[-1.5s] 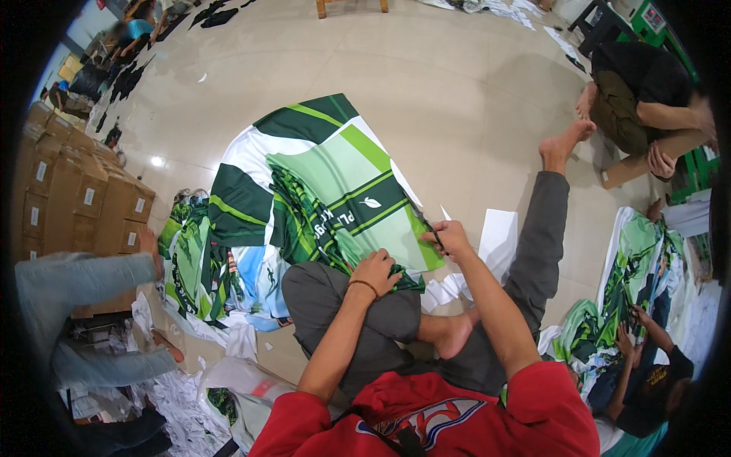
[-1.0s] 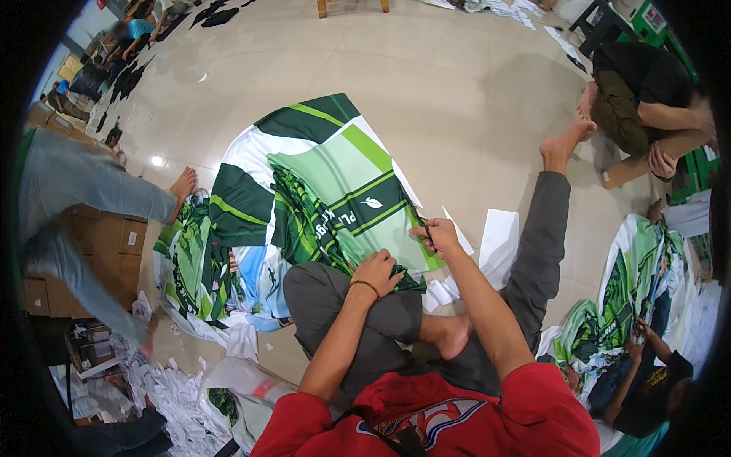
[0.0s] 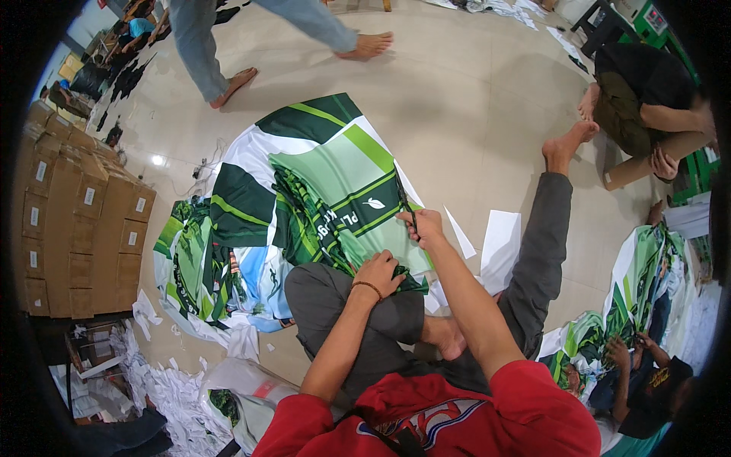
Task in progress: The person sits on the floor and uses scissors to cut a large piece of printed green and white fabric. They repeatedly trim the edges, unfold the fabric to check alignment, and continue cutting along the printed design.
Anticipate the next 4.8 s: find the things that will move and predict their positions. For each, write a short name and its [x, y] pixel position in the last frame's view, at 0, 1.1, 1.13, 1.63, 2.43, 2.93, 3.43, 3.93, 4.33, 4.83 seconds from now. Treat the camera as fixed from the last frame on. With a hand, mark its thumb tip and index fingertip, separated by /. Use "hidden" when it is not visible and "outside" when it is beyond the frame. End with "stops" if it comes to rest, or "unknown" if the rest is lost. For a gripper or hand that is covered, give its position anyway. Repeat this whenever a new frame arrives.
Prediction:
black scissors: [410, 213] [464, 229] [470, 236] [450, 269] [435, 246] [434, 244] [433, 239] [429, 231] [424, 225] [422, 216]
green and white printed fabric: [320, 194] [319, 199] [320, 199] [325, 205] stops
left hand: [402, 278]/[394, 267] [403, 267]/[396, 250] [403, 263]/[396, 244] [408, 293]/[405, 278] [414, 284]/[404, 271] stops
right hand: [398, 215]/[409, 220] [449, 235]/[452, 244] [456, 240]/[459, 249] [445, 283]/[450, 278] [430, 259]/[440, 255] [429, 261]/[443, 254] [427, 253]/[440, 248] [424, 247]/[435, 241] [420, 240]/[431, 235] [416, 229]/[426, 227]

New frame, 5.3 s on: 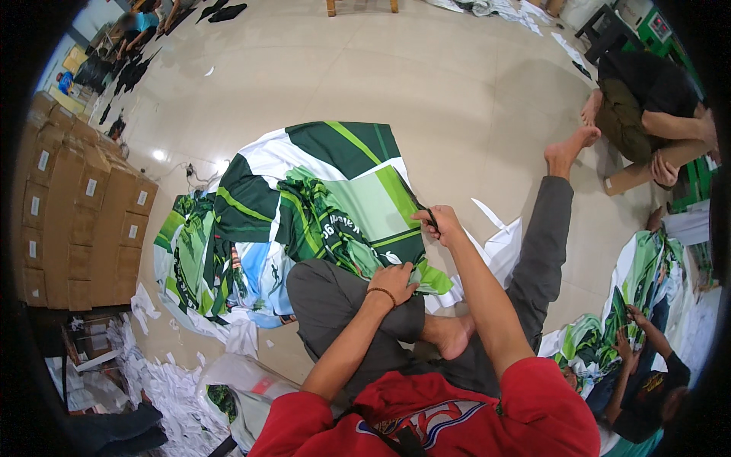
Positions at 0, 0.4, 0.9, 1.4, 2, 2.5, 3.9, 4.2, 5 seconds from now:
black scissors: [421, 207] [419, 203] [421, 209] [557, 232] [556, 234] [516, 231] [517, 248] [512, 256] [512, 256]
green and white printed fabric: [327, 205] [326, 204] [324, 206] [323, 194] [303, 191] [303, 191] [324, 186] [322, 185] [439, 219]
bunch of white fabric scraps: [498, 254] [498, 254] [498, 254] [498, 254] [495, 273] [449, 302] hidden hidden hidden
left hand: [416, 285]/[407, 271] [416, 285]/[407, 271] [418, 291]/[410, 266] [387, 263]/[382, 221] [484, 279]/[492, 244] [418, 301]/[430, 294] [325, 259]/[315, 250] [380, 246]/[373, 236] [361, 217]/[370, 206]
right hand: [415, 217]/[428, 218] [411, 213]/[425, 215] [416, 220]/[427, 217] [537, 240]/[542, 239] [517, 234]/[523, 235] [499, 235]/[509, 217] [490, 249]/[499, 241] [462, 270]/[466, 264] [546, 285]/[527, 263]

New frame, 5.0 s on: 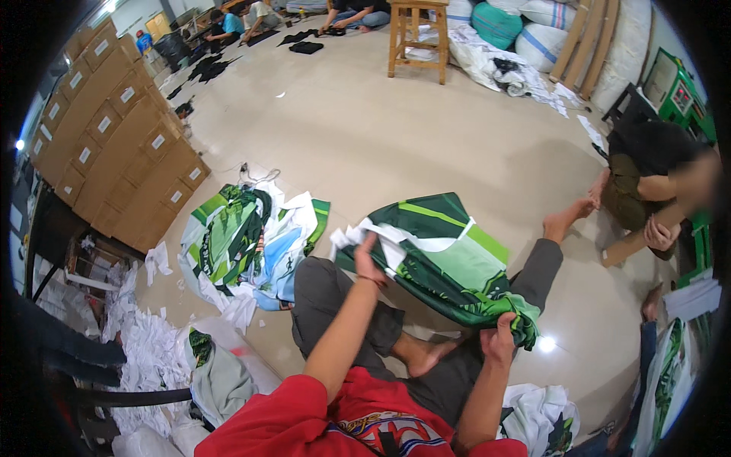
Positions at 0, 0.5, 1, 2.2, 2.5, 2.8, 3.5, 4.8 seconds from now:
black scissors: [493, 296] [493, 296] [493, 296] [495, 292] [492, 293] [480, 305] [449, 315] [433, 317]
green and white printed fabric: [440, 260] [443, 256] [455, 111] [441, 207] [441, 204] [440, 204] [434, 207] [434, 213]
left hand: [372, 233]/[381, 228] [232, 165]/[254, 151] [218, 59]/[237, 47] [360, 251]/[353, 241] [359, 251]/[346, 252] [360, 251]/[353, 252] [372, 267]/[370, 253] [420, 300]/[424, 290]
right hand: [514, 315]/[500, 295] [651, 300]/[642, 265] [662, 142]/[641, 125] [479, 299]/[485, 293] [489, 293]/[494, 288] [473, 306]/[474, 305] [433, 321]/[440, 318] [428, 329]/[430, 339]

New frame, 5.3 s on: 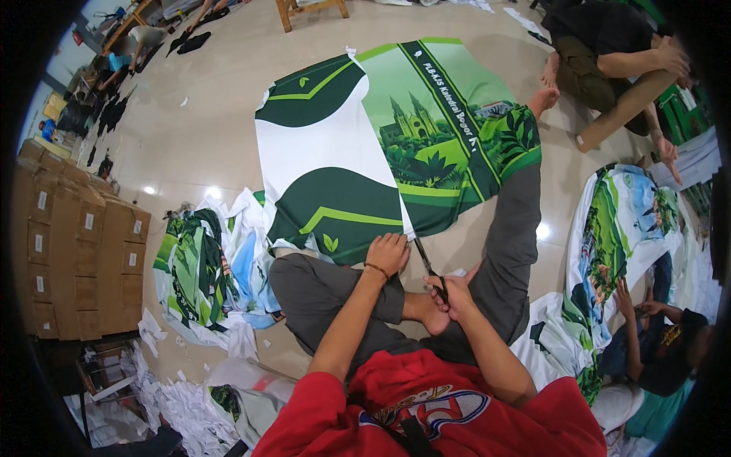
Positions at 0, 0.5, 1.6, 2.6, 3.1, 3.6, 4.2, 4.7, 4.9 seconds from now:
black scissors: [428, 267] [429, 268] [429, 267] [426, 259] [426, 261] [426, 263] [427, 257] [426, 257] [424, 250]
right hand: [427, 278]/[434, 286] [427, 277]/[434, 284] [424, 279]/[433, 285] [418, 268]/[427, 272] [419, 270]/[428, 275] [421, 273]/[429, 279] [420, 267]/[430, 272] [419, 267]/[427, 270] [418, 261]/[426, 265]

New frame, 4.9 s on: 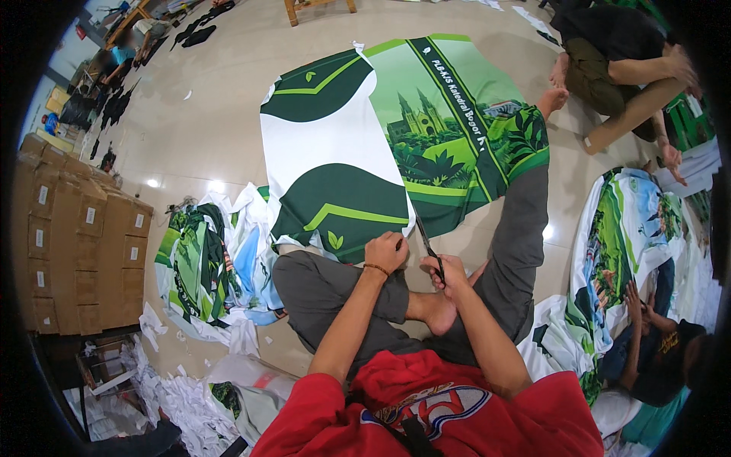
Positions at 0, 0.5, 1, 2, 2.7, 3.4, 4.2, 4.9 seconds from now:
black scissors: [429, 249] [427, 249] [425, 241] [419, 219] [413, 205] [407, 182] [397, 159] [388, 135]
left hand: [404, 241]/[401, 239] [400, 240]/[395, 241] [400, 241]/[397, 244] [397, 247]/[394, 249] [399, 248]/[394, 249] [397, 249]/[394, 251] [397, 252]/[395, 254] [398, 253]/[395, 257]
right hand: [423, 261]/[431, 264] [419, 258]/[426, 260] [416, 249]/[423, 251] [411, 228]/[419, 231] [403, 211]/[412, 215] [397, 187]/[407, 192] [387, 167]/[398, 170] [378, 142]/[390, 145]

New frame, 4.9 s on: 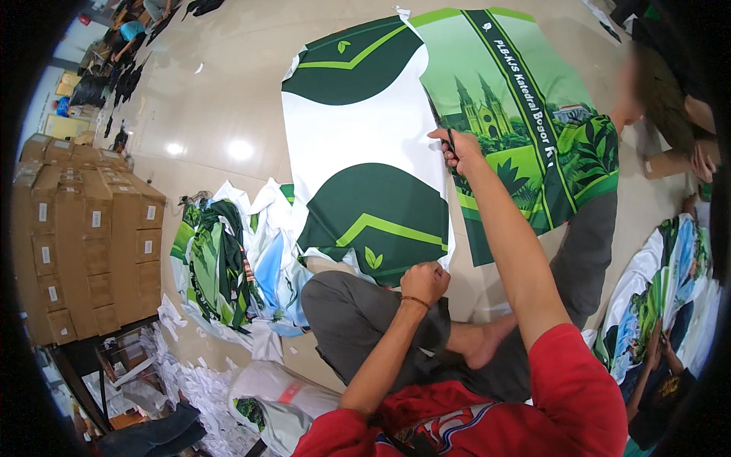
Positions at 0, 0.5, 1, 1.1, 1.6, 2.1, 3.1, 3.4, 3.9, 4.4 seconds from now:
black scissors: [443, 130] [437, 114] [475, 139] [481, 162] [529, 220] [525, 225] [520, 233] [511, 248] [479, 268] [465, 252]
green and white printed fabric: [434, 139] [429, 136] [436, 128] [436, 128] [470, 173] [464, 171] [459, 180] [462, 181] [457, 176] [454, 173]
left hand: [442, 272]/[438, 275] [444, 274]/[438, 277] [357, 209]/[336, 201] [375, 211]/[343, 193] [453, 270]/[440, 263] [406, 263]/[372, 226] [405, 227]/[370, 208] [471, 275]/[467, 246] [424, 251]/[418, 237] [431, 253]/[432, 239]
right hand: [431, 137]/[444, 142] [424, 119]/[437, 124] [464, 161]/[481, 155] [475, 180]/[493, 165] [520, 245]/[540, 230] [515, 249]/[536, 239] [509, 255]/[528, 241] [504, 257]/[507, 252] [478, 280]/[481, 280] [457, 259]/[463, 264]

